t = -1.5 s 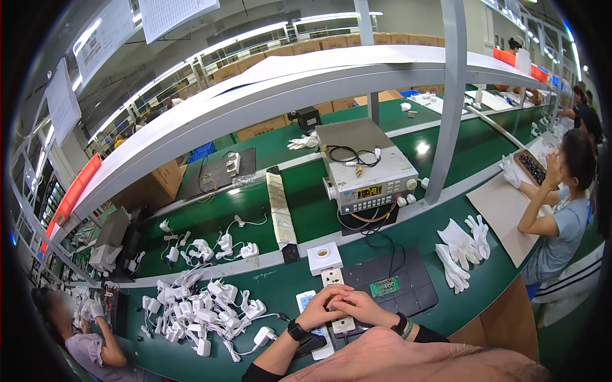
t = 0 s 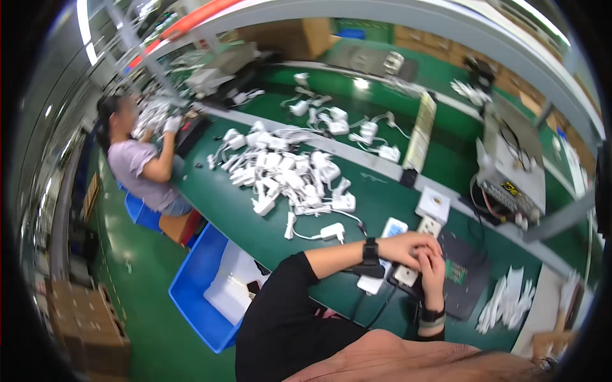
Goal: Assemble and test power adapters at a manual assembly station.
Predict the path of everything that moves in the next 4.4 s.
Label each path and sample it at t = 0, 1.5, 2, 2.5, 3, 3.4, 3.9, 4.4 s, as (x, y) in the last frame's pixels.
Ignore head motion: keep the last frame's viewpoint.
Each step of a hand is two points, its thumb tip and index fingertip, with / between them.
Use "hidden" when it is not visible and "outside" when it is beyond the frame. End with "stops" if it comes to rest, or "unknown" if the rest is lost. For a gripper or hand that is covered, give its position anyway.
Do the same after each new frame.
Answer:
bunch of white power adapters: (344, 123) (363, 130) (273, 115) (276, 135) hidden hidden hidden hidden
white power adapter with cord: (388, 153) (388, 153) (358, 131) (355, 135) (355, 135) (350, 135) (292, 133) hidden
white power adapter with cord: (299, 108) (299, 108) (299, 108) (299, 108) (299, 108) (346, 127) (279, 135) hidden
left hand: (421, 271)/(435, 255) (366, 144)/(370, 137) (273, 114)/(268, 105) (276, 138)/(273, 125) (330, 144)/(331, 123) (324, 131)/(325, 126) (278, 132)/(275, 130) (280, 131)/(277, 129)
right hand: (422, 253)/(417, 253) (415, 259)/(412, 257) (414, 256)/(411, 255) (412, 257)/(409, 254) (406, 258)/(404, 253) stops

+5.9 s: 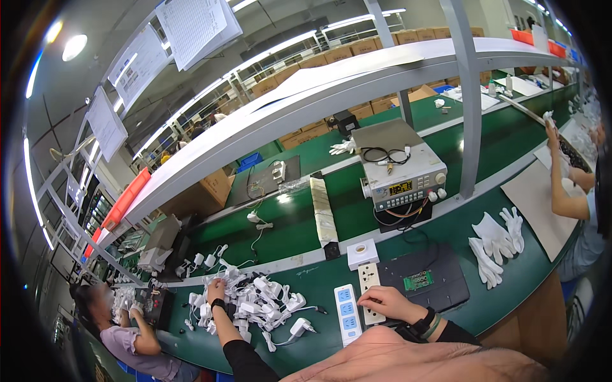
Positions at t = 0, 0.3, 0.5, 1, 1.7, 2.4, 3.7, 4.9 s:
white power adapter with cord: (252, 217) (252, 217) (252, 217) (252, 217) (252, 217) (252, 217) (252, 217) (254, 248)

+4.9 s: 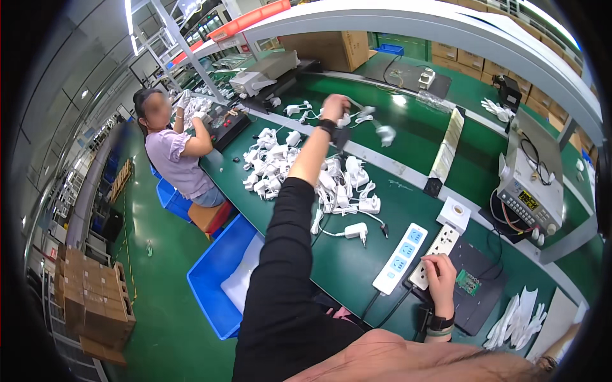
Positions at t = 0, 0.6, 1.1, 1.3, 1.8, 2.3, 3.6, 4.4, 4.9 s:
white power adapter with cord: (385, 135) (288, 158) hidden hidden hidden hidden hidden hidden hidden
left hand: (339, 100)/(341, 100) (284, 155)/(286, 153) (286, 161)/(290, 159) (283, 161)/(288, 161) (282, 163)/(287, 163) (282, 163)/(287, 162) (266, 151)/(271, 151) (263, 151)/(268, 151) (261, 151)/(263, 148)
right hand: (427, 262)/(424, 260) (424, 262)/(422, 261) (425, 264)/(424, 262) (425, 263)/(423, 261) (424, 265)/(422, 263) (415, 275)/(415, 268) (412, 297)/(417, 279) (405, 300)/(411, 281) (414, 312)/(421, 293)

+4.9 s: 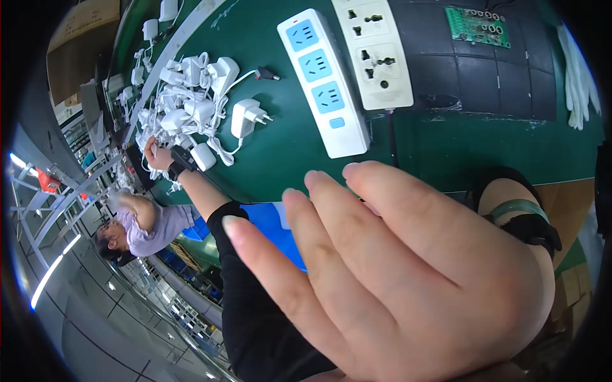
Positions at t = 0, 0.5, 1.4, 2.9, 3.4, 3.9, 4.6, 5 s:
white power adapter with cord: (168, 10) (168, 10) (168, 10) outside (156, 23) hidden hidden hidden
left hand: (154, 143)/(152, 140) (152, 144)/(151, 140) (159, 141)/(159, 135) outside (156, 30)/(142, 23) (162, 115)/(158, 107) (158, 124)/(159, 120) (155, 124)/(159, 122)
right hand: (425, 209)/(408, 154) (426, 225)/(412, 163) (430, 282)/(387, 173) (318, 128)/(288, 92) (316, 114)/(291, 84) (318, 109)/(294, 83) (309, 122)/(301, 95) (310, 126)/(306, 99)

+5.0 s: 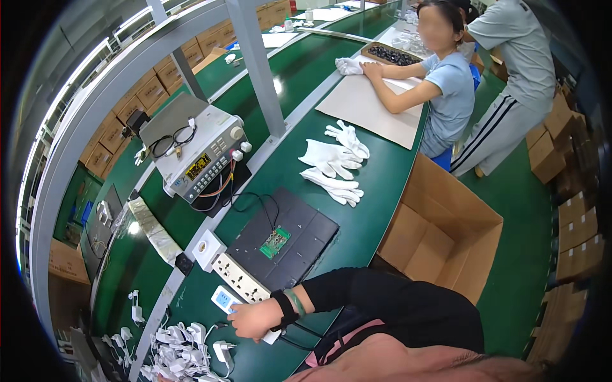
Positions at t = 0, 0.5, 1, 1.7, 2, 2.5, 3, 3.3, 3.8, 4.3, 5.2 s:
left hand: (160, 377)/(162, 377) (162, 380)/(159, 376) outside outside outside outside outside unknown
right hand: (261, 342)/(250, 330) (229, 335)/(235, 322) (277, 354)/(279, 340) (291, 362)/(292, 340) (307, 365)/(304, 345) (301, 369)/(301, 356) (304, 335)/(301, 324) (295, 326)/(291, 320) (301, 322)/(314, 307) (282, 318)/(289, 308) (275, 311)/(279, 304)

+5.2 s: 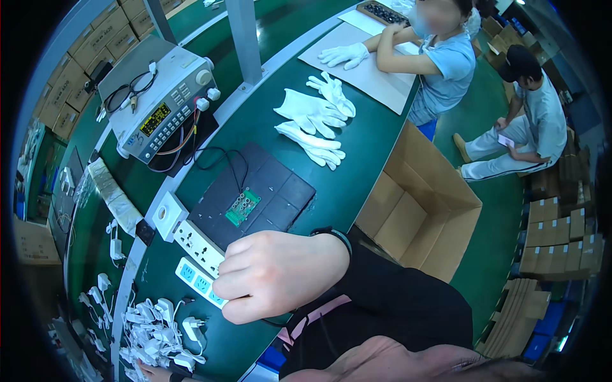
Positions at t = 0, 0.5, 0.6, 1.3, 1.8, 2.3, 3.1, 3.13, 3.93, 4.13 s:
white power adapter with cord: (116, 248) (116, 248) (116, 248) (116, 248) (116, 248) (116, 248) (116, 248) (116, 248) (98, 309) (150, 329)
left hand: (141, 364)/(141, 363) (142, 364)/(141, 363) (141, 364)/(140, 362) (141, 363)/(140, 359) (142, 366)/(142, 361) (139, 368)/(138, 362) (118, 312)/(115, 308) (117, 293)/(114, 289) (120, 290)/(109, 269) (165, 325)/(153, 290)
right hand: (248, 304)/(253, 297) (242, 302)/(244, 296) (245, 304)/(245, 298) (252, 299)/(259, 294) (225, 248)/(231, 245) (245, 335)/(261, 323) (249, 281)/(249, 272) (248, 278)/(246, 270) (186, 257)/(156, 190) (209, 295)/(174, 253)

